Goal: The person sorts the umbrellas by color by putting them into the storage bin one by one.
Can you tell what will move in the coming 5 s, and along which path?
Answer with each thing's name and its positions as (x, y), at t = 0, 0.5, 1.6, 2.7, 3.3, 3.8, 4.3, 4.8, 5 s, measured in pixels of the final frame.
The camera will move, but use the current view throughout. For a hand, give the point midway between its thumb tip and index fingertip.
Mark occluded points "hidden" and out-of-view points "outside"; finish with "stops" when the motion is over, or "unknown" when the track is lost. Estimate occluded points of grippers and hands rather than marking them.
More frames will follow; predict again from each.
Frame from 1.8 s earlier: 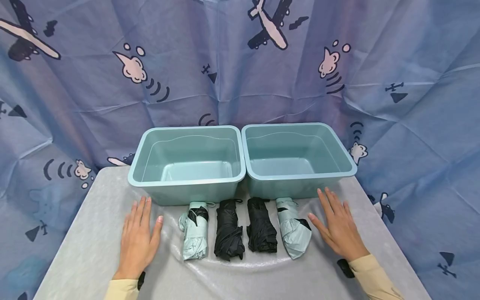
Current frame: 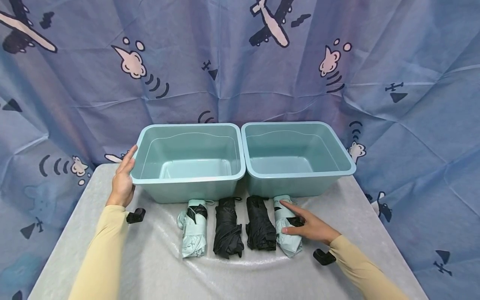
light blue folded umbrella: (287, 226) (285, 225) (271, 200) (176, 148) (163, 153) (159, 154) (153, 157) (157, 162) (157, 164)
right hand: (290, 214) (284, 215) (276, 190) (178, 136) (165, 142) (161, 144) (156, 150) stops

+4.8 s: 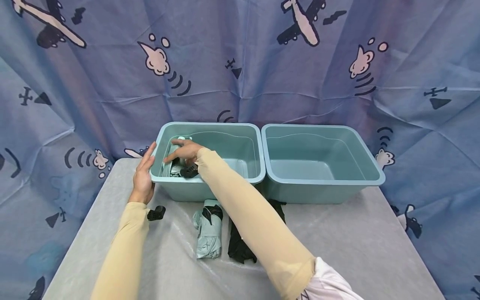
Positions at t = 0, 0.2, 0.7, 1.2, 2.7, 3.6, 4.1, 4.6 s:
light blue folded umbrella: (176, 161) (176, 162) (175, 165) (176, 167) (184, 167) stops
right hand: (176, 150) (175, 151) (175, 152) (176, 153) (211, 159) (281, 186) (299, 206) (295, 215)

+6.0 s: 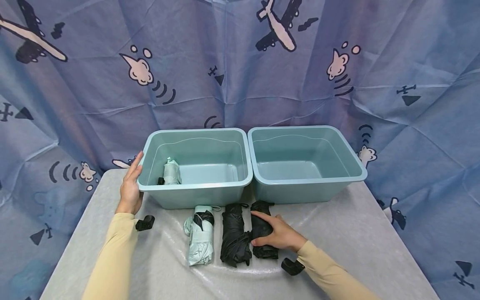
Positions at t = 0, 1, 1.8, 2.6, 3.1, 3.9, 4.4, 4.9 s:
black folded umbrella: (263, 230) (274, 229) (282, 209) (286, 158) (277, 153) (268, 157) (266, 159) (266, 160)
right hand: (260, 225) (274, 218) (283, 202) (287, 151) (276, 146) (266, 151) (265, 155) (263, 158)

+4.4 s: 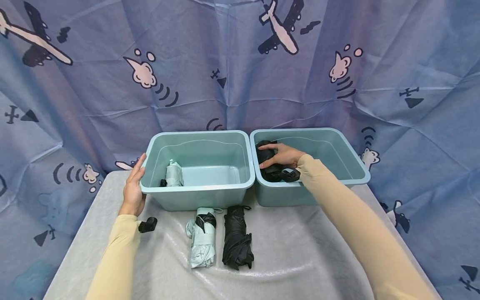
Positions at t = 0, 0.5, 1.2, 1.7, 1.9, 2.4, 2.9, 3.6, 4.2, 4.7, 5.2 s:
black folded umbrella: (269, 161) (268, 162) (268, 164) (266, 167) stops
right hand: (267, 157) (266, 160) (266, 164) (266, 167) (267, 166) (267, 161) (270, 156) (271, 172) (259, 214) (247, 230) (236, 235)

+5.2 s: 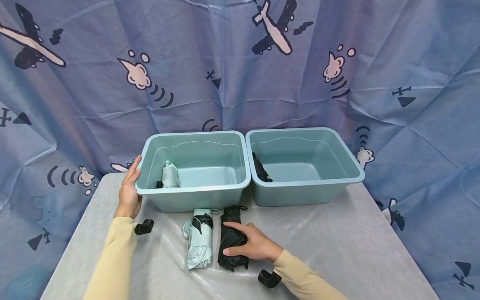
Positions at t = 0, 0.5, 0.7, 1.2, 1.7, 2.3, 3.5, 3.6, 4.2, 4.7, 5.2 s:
black folded umbrella: (233, 238) (228, 238) (228, 238) (231, 238) (233, 239) (240, 236) (264, 194) (267, 189) (283, 161) (289, 149) (285, 154)
right hand: (232, 235) (224, 239) (224, 239) (230, 239) (233, 239) (241, 235) (266, 194) (269, 189) (285, 159) (290, 147) (285, 153)

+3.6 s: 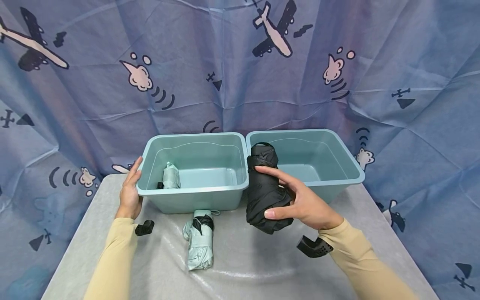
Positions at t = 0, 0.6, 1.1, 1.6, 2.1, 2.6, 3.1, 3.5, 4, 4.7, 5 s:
black folded umbrella: (267, 190) (283, 163) (289, 151) (285, 155) (279, 160) (276, 163) (272, 165) (272, 166) (272, 168) (272, 172) (272, 172)
right hand: (269, 190) (285, 160) (291, 148) (285, 154) (278, 159) (275, 164) (273, 169) (274, 171) (275, 172) (278, 166) (280, 160)

